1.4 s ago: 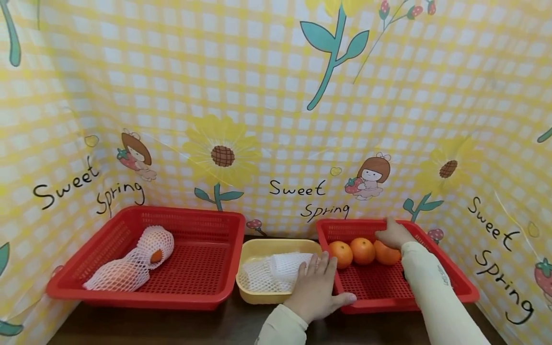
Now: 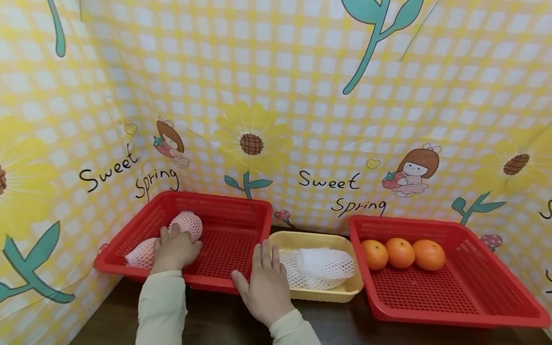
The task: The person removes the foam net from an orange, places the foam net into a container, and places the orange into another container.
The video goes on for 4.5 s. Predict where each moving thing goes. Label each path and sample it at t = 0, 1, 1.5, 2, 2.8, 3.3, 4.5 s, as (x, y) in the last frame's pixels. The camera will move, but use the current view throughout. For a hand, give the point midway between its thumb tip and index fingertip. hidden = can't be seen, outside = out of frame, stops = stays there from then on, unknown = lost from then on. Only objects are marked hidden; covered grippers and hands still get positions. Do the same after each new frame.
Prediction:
orange: (185, 229) (212, 248) (208, 247) (213, 248) (277, 249) (306, 287) (318, 335)
white foam net: (185, 227) (213, 248) (215, 246) (220, 247) (284, 250) (314, 289) (323, 329)
left hand: (189, 239) (207, 252) (206, 242) (208, 245) (271, 250) (301, 286) unknown
right hand: (238, 255) (238, 256) (238, 256) (238, 256) (257, 264) (323, 292) (300, 337)

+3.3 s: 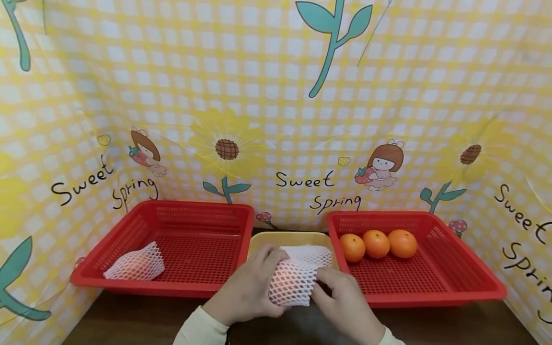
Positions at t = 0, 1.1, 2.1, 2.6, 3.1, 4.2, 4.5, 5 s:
orange: (285, 282) (298, 326) (371, 251) (372, 250) (395, 245) (362, 267) (360, 262) (359, 259)
white foam net: (292, 283) (301, 319) (278, 233) (275, 250) (274, 251) (267, 255) stops
right hand: (300, 285) (280, 330) (362, 245) (363, 244) (385, 238) (354, 264) (351, 258) (349, 257)

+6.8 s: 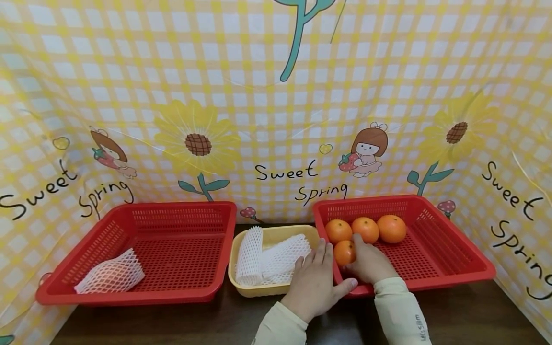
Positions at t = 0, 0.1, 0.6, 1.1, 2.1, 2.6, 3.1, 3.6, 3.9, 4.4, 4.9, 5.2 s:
orange: (111, 275) (111, 275) (111, 275) (111, 275) (111, 275) (111, 275) (115, 274) (130, 264) (138, 257) (153, 247) (193, 241) (217, 250)
white foam net: (111, 274) (111, 274) (111, 274) (111, 274) (111, 274) (111, 274) (125, 270) (138, 260) (146, 255) (159, 245) (200, 240) (223, 247)
right hand: (337, 251) (337, 252) (340, 251) (338, 251) (307, 237) (262, 249) (210, 256) (198, 268) unknown

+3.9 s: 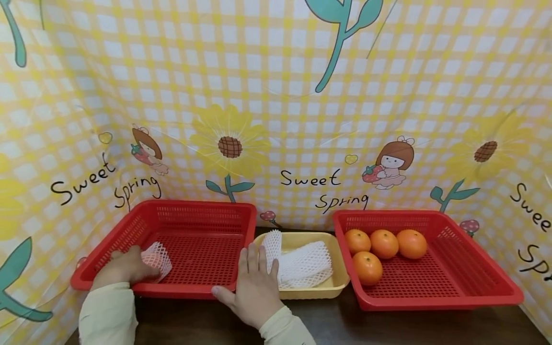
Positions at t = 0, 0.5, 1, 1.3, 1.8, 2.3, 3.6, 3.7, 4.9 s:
orange: (165, 250) (179, 241) (222, 239) (245, 248) (291, 289) (318, 329) (346, 295) (351, 290) (373, 274)
white foam net: (173, 248) (185, 240) (228, 238) (250, 246) (295, 286) (320, 324) (296, 293) (296, 286) (307, 260)

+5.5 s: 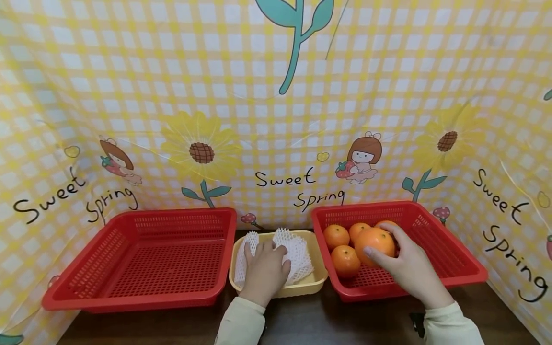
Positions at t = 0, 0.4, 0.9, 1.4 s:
left hand: (280, 256) (325, 260) (330, 265) (331, 265)
right hand: (358, 234) (368, 233) (363, 248) (363, 247)

